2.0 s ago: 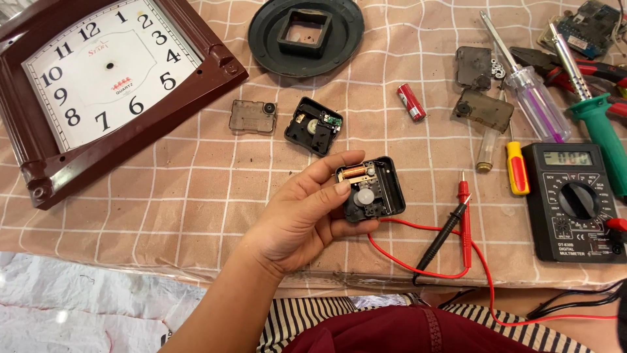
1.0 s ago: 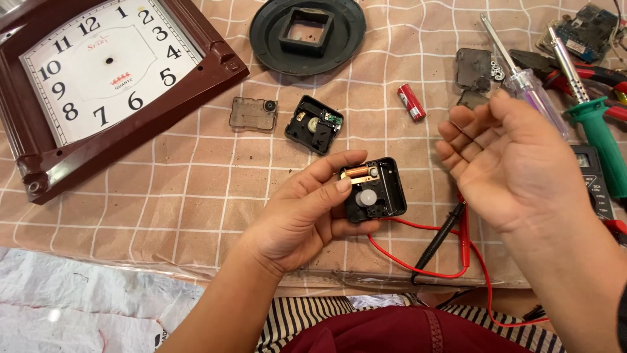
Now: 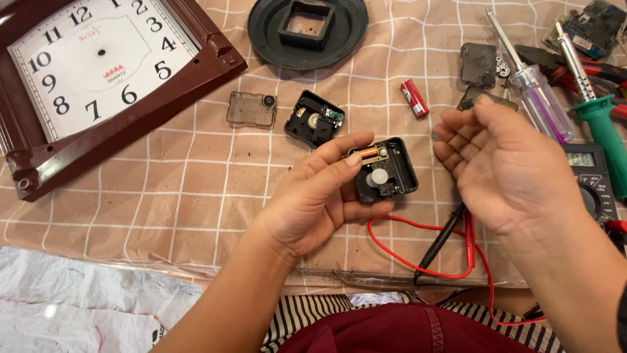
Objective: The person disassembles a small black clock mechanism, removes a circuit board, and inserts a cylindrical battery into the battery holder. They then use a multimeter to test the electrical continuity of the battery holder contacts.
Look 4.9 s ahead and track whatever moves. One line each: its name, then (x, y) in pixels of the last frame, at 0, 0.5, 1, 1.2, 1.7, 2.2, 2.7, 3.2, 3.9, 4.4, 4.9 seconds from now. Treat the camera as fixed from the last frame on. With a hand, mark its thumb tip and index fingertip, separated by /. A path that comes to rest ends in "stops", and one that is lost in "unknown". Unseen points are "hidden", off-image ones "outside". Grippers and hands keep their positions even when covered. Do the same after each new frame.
open black clock movement with copper coil: (384, 171) (376, 178) (370, 171) (370, 171) (375, 176) (377, 183) (376, 183) (376, 183) (368, 167) stops
small circuit board with copper coil: (327, 120) (327, 120) (327, 120) (327, 120) (327, 120) (327, 128) (326, 128) (354, 105) (409, 103) (407, 107) (414, 106)
left hand: (360, 161)/(372, 140) (344, 166)/(364, 149) (338, 163)/(357, 142) (338, 164)/(357, 141) (344, 170)/(362, 147) (351, 173)/(365, 153) (350, 173)/(368, 150) (352, 173)/(370, 153) (343, 174)/(352, 135) stops
right hand: (481, 101)/(470, 110) (479, 110)/(471, 115) (470, 114)/(470, 112) (467, 115)/(468, 112) (449, 114)/(457, 105) (342, 120)/(324, 109) (332, 129)/(321, 113) (368, 104)/(361, 92) (422, 101)/(420, 77) (417, 108)/(416, 82) (431, 100)/(411, 81)

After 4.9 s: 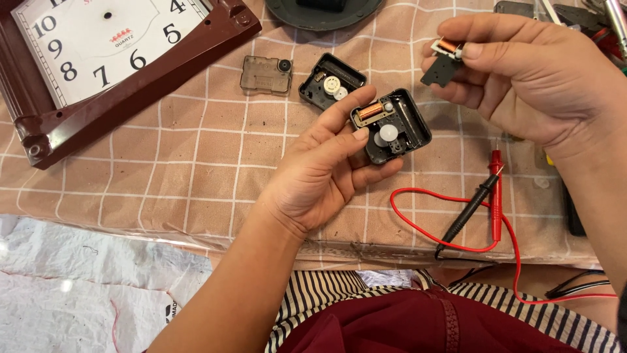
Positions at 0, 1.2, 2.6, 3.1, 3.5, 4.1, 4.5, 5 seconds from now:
open black clock movement with copper coil: (391, 126) (394, 132) (401, 142) (401, 141) (401, 139) (329, 118) (333, 121) (354, 143)
small circuit board with copper coil: (445, 62) (410, 70) (387, 72) (371, 68) (380, 64) stops
left hand: (368, 136)/(373, 92) (369, 137)/(378, 98) (376, 139)/(388, 111) (376, 138)/(388, 110) (375, 139)/(387, 107) (307, 130)/(308, 93) (307, 133)/(312, 97) (325, 150)/(338, 115)
right hand: (464, 54)/(443, 34) (421, 59)/(411, 44) (392, 54)/(386, 42) (383, 55)/(370, 42) (402, 48)/(383, 35) (485, 115)/(474, 103) (381, 201)/(372, 135) (373, 239)/(370, 160)

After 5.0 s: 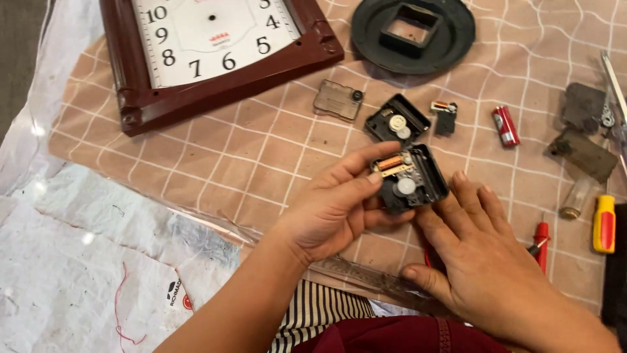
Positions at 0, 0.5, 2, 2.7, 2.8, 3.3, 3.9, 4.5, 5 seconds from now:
right hand: (401, 273)/(414, 197) (400, 277)/(413, 203) (390, 279)/(411, 196) (389, 274)/(410, 190) stops

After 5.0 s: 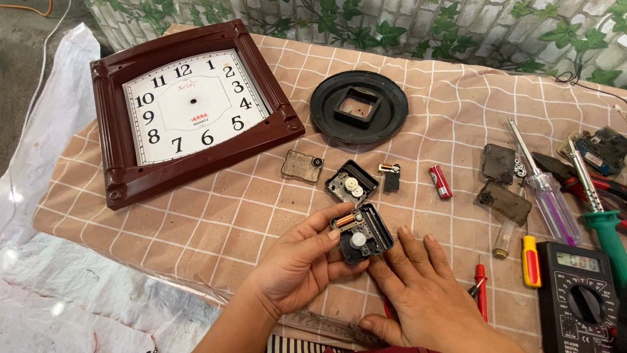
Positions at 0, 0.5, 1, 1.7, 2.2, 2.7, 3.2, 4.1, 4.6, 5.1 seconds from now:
open black clock movement with copper coil: (362, 233) (373, 239) (405, 218) (399, 221) (399, 220) (399, 221) stops
left hand: (340, 234)/(353, 209) (350, 235)/(363, 212) (380, 213)/(397, 191) (378, 219)/(394, 193) (378, 219)/(395, 195) (379, 217)/(394, 195) stops

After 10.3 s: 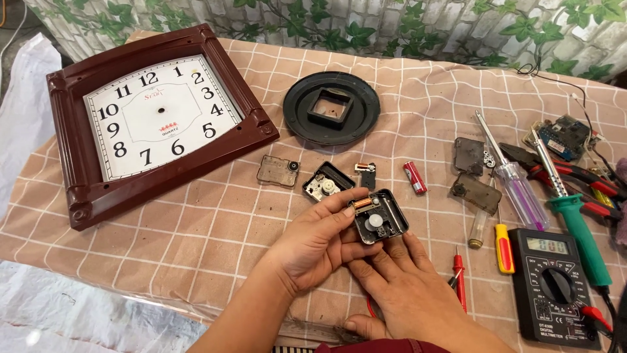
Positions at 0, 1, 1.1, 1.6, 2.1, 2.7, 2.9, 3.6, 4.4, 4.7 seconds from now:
open black clock movement with copper coil: (378, 217) (378, 216) (379, 216) (379, 216) (378, 216) (376, 220) (377, 220) (379, 225) (383, 231) (383, 232)
left hand: (355, 211)/(367, 194) (356, 212)/(369, 192) (356, 211)/(369, 192) (356, 211)/(369, 192) (358, 216)/(369, 192) (361, 220)/(368, 197) (363, 222)/(370, 198) (369, 231)/(370, 199) (380, 238)/(376, 205) (380, 241)/(377, 207)

